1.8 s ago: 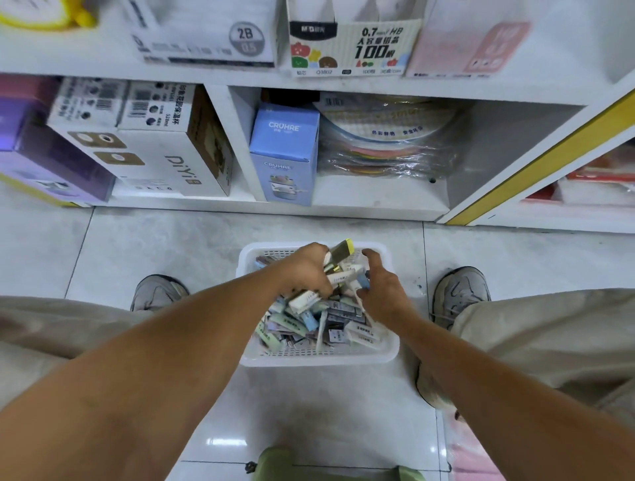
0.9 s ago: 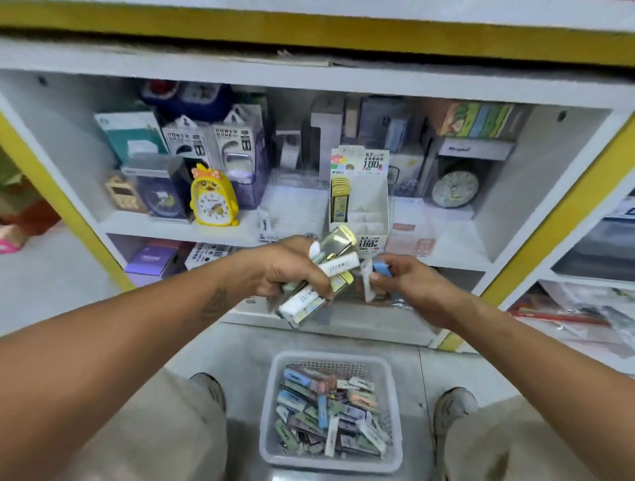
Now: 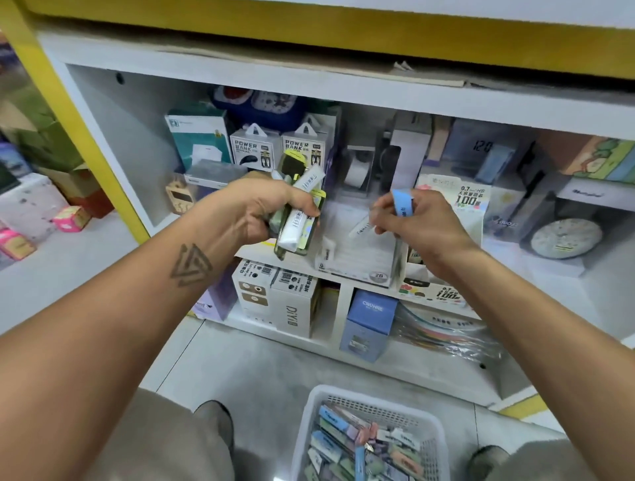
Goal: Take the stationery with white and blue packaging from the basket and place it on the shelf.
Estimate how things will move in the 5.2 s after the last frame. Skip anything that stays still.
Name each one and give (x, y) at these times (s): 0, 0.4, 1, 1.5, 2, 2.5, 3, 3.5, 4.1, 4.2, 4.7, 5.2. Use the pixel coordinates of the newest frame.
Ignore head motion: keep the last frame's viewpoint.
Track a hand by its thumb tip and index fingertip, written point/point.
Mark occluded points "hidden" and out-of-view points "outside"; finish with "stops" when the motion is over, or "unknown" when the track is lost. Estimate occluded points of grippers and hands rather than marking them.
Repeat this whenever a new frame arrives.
white pencil lead case: (361, 229) (349, 244) (326, 246) (329, 257) stops
blue pencil lead case: (403, 202) (376, 223) (352, 219) (343, 234) (372, 233) (356, 251) (350, 255) (343, 256) stops
white pencil lead case: (310, 180) (309, 183) (304, 189) (303, 188) (324, 192) (324, 192) (321, 193) (321, 194) (331, 198) (341, 200) (383, 213) (411, 203)
white pencil lead case: (293, 229) (294, 232) (292, 234) (289, 236) (307, 240) (308, 239) (305, 240) (305, 241) (312, 245) (320, 248) (362, 262) (371, 270)
yellow-capped lead case: (310, 221) (310, 224) (307, 227) (305, 228) (323, 232) (325, 232) (321, 233) (321, 235) (329, 239) (338, 241) (382, 252) (391, 260)
yellow-capped lead case: (292, 167) (290, 172) (287, 177) (285, 177) (305, 181) (306, 181) (302, 182) (304, 184) (314, 185) (324, 186) (371, 199) (380, 211)
left hand: (314, 222)/(312, 203) (315, 224)/(312, 208) (319, 224)/(305, 212) (311, 230)/(305, 213) (326, 232)/(325, 216) (329, 231)/(325, 220) (323, 231)/(322, 219) (324, 233)/(322, 220) (335, 236)/(333, 220) (343, 238)/(342, 221) (388, 255)/(389, 232) (397, 266)/(400, 247)
right hand: (372, 216)/(374, 212) (366, 235)/(366, 233) (340, 228)/(344, 220) (342, 237)/(343, 237) (363, 212)/(366, 212) (363, 237)/(358, 231) (360, 244)/(355, 242) (361, 271)/(357, 245) (376, 233)/(368, 229) (411, 214)/(403, 213) (427, 218)/(429, 223) (423, 196)/(424, 198)

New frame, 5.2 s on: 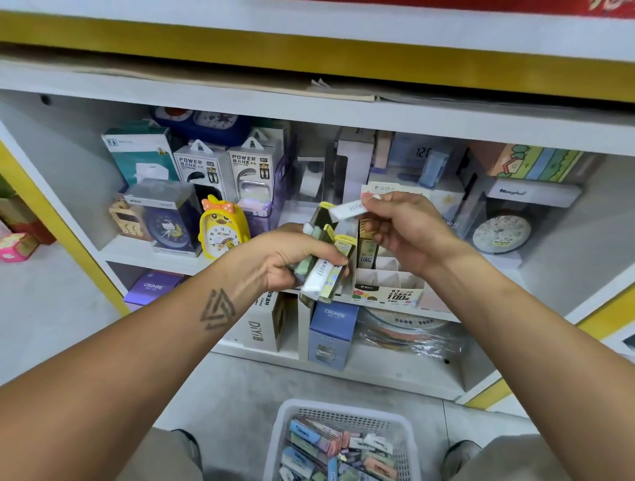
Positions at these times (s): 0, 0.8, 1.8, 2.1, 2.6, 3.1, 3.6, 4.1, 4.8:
white pencil lead case: (350, 209) (305, 257) (279, 246) (277, 251) hidden hidden hidden hidden hidden
white pencil lead case: (317, 278) (236, 246) (233, 251) (237, 252) (286, 254) (326, 251) (328, 267) (328, 276) (318, 262)
yellow-capped lead case: (336, 266) (246, 237) (240, 239) (245, 240) (318, 235) (382, 237) (368, 244) (368, 253) (368, 253)
yellow-capped lead case: hidden hidden hidden hidden (282, 210) (308, 217) (337, 226) (340, 254) (365, 232)
yellow-capped lead case: (321, 219) (222, 196) (216, 199) (222, 197) (281, 194) (319, 209) (332, 210) (342, 215) (343, 212)
green pencil lead case: (304, 266) hidden hidden hidden (270, 245) (309, 246) (312, 256) (315, 263) (309, 253)
left hand: (341, 272)/(344, 253) (253, 237)/(252, 225) (247, 239)/(246, 226) (252, 242)/(253, 227) (305, 242)/(308, 234) (343, 231)/(336, 233) (351, 246)/(349, 245) (360, 255)/(362, 252) (355, 246)/(359, 244)
right hand: (362, 202)/(363, 204) (309, 250)/(302, 249) (295, 237)/(285, 235) (297, 238)/(275, 230) (334, 210)/(332, 208) (391, 218)/(388, 207) (378, 222)/(370, 217) (347, 226)/(356, 217) (381, 219)/(384, 216)

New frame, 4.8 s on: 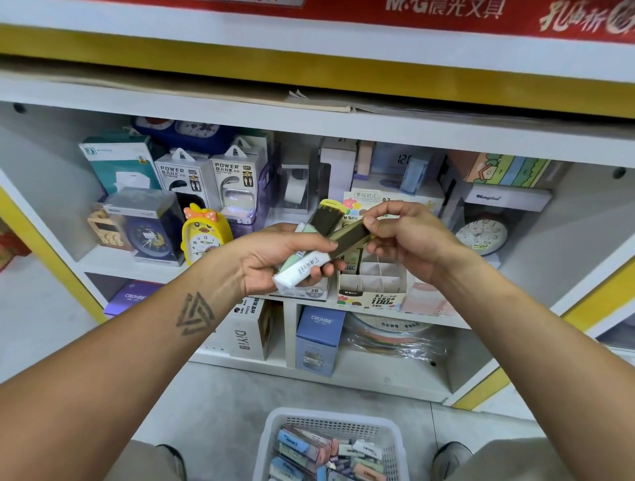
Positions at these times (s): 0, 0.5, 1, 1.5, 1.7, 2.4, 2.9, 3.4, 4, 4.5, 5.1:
white pencil lead case: (301, 270) (293, 267) (299, 270) (300, 273) (300, 278) (287, 284) (285, 288) (276, 271) (279, 284) (290, 269) (289, 255)
yellow-capped lead case: (346, 239) (365, 257) (360, 249) (351, 257) (351, 260) (351, 260) hidden hidden hidden hidden hidden
yellow-capped lead case: (324, 219) (309, 223) (316, 224) (320, 224) (327, 229) (340, 237) (341, 275) (358, 256) (347, 280) (347, 280) hidden
yellow-capped lead case: hidden hidden hidden hidden hidden (344, 239) (329, 270) (313, 241) (330, 255) (358, 255) (347, 287)
green pencil lead case: (292, 261) hidden hidden hidden hidden hidden hidden hidden hidden (284, 257) (275, 250)
left hand: (336, 253)/(341, 251) (320, 255)/(315, 245) (325, 258)/(321, 250) (328, 262)/(326, 255) (333, 268)/(334, 260) (321, 279)/(328, 268) (345, 272)/(338, 267) (321, 248)/(306, 237) (338, 267)/(330, 248) (313, 254)/(315, 249) (297, 239)/(306, 230)
right hand: (362, 225)/(365, 223) (368, 231)/(373, 230) (354, 233)/(362, 231) (363, 237)/(361, 242) (353, 216)/(351, 215) (358, 205)/(361, 215) (331, 222)/(348, 246) (363, 230)/(366, 225) (345, 221)/(345, 218) (360, 232)/(359, 224) (287, 266)/(291, 239)

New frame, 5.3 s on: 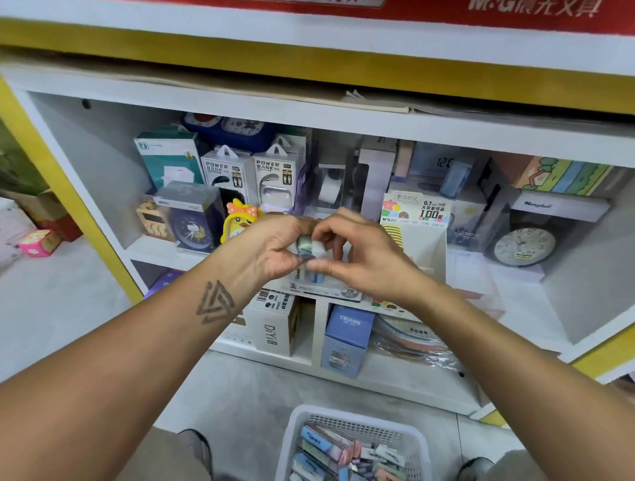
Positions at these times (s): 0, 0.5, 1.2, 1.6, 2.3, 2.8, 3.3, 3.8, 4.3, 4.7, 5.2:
white pencil lead case: (319, 249) (317, 232) (302, 245) (301, 245) (306, 251) stops
green pencil lead case: (305, 244) (263, 230) (263, 237) (264, 237) (274, 240) (310, 231) (344, 266) (337, 273) stops
white pencil lead case: hidden (248, 237) (245, 246) (246, 247) (254, 250) (279, 240) (300, 238) (303, 245) (307, 252) (322, 252) (335, 233)
blue pencil lead case: hidden (260, 245) (252, 255) (255, 255) (262, 251) (290, 236) (292, 239) (293, 242) (296, 251) (304, 245) (290, 241)
left hand: (319, 233)/(328, 226) (267, 218)/(277, 219) (262, 229)/(275, 233) (261, 229)/(271, 231) (271, 239)/(279, 228) (305, 230)/(311, 222) (307, 258)/(297, 250) (303, 257)/(291, 250) (310, 250)/(316, 247) (319, 247)/(329, 246) (300, 241)/(307, 239)
right hand: (312, 256)/(315, 240) (332, 224)/(333, 213) (311, 235)/(309, 233) (310, 236)/(308, 235) (319, 238)/(304, 234) (308, 247)/(304, 217) (340, 251)/(343, 246) (340, 259)/(339, 263) (349, 263)/(343, 271) (334, 239)/(332, 228) (353, 219)/(353, 214)

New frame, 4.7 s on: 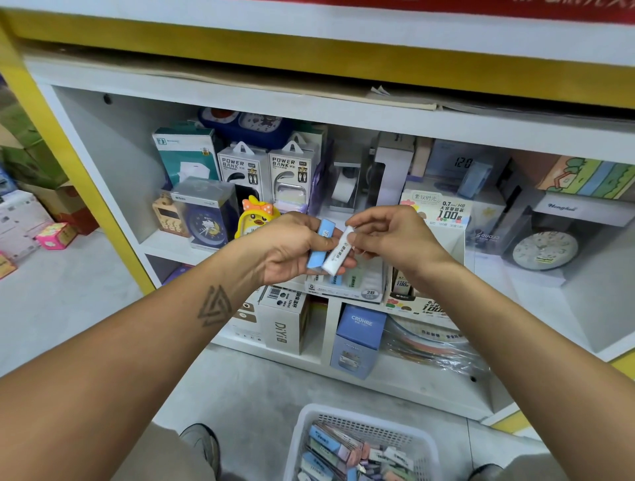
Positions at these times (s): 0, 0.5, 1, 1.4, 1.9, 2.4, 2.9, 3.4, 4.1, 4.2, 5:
white pencil lead case: (338, 251) (351, 232) (349, 230) (334, 235) (326, 243) hidden hidden hidden hidden hidden hidden
blue pencil lead case: (320, 244) (306, 239) (306, 220) (313, 245) (310, 254) (315, 234) (349, 232) (355, 235) (339, 250) stops
left hand: (336, 246)/(345, 246) (316, 239)/(322, 238) (306, 234)/(307, 245) (302, 250)/(316, 249) (300, 260)/(321, 253) (302, 258)/(303, 256) (317, 239)/(324, 232) (341, 226)/(339, 222) (308, 267)/(321, 252) stops
right hand: (351, 239)/(348, 227) (370, 219)/(370, 214) (370, 217)/(365, 209) (349, 221)/(344, 219) (335, 235)/(331, 237) (325, 215)/(320, 221) (367, 232)/(365, 222) (344, 242)/(345, 228) (343, 243)/(340, 238) (343, 245)/(340, 239) (349, 252)/(339, 244)

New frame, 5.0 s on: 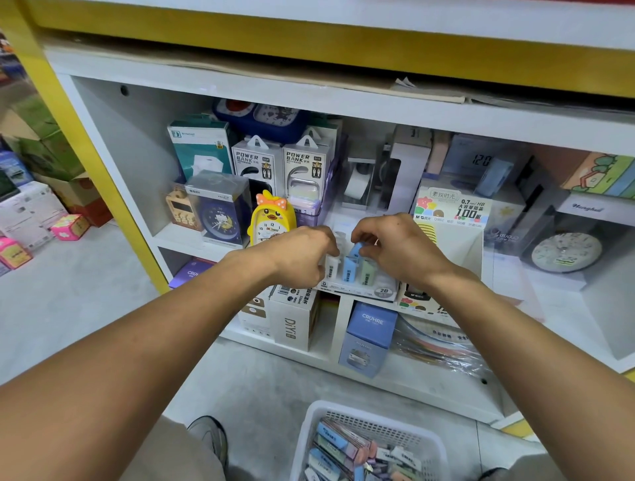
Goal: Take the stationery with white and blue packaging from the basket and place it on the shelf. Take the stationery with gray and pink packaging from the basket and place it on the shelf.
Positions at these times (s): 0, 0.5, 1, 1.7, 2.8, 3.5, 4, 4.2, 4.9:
bunch of gray, pink and green lead cases: hidden hidden hidden hidden outside (388, 478) (379, 473) (377, 474) (373, 466)
left hand: (318, 263)/(336, 248) (316, 263)/(335, 248) (340, 330)/(355, 331) outside/(346, 441) outside/(361, 469) (368, 476)/(369, 450) (371, 475)/(372, 455) (379, 480)/(382, 466) (387, 461)/(387, 453)
right hand: (363, 249)/(353, 241) (367, 253)/(351, 254) (393, 322)/(368, 319) outside/(382, 478) outside outside (391, 448)/(403, 468) (390, 437)/(390, 454) (392, 439)/(383, 436)

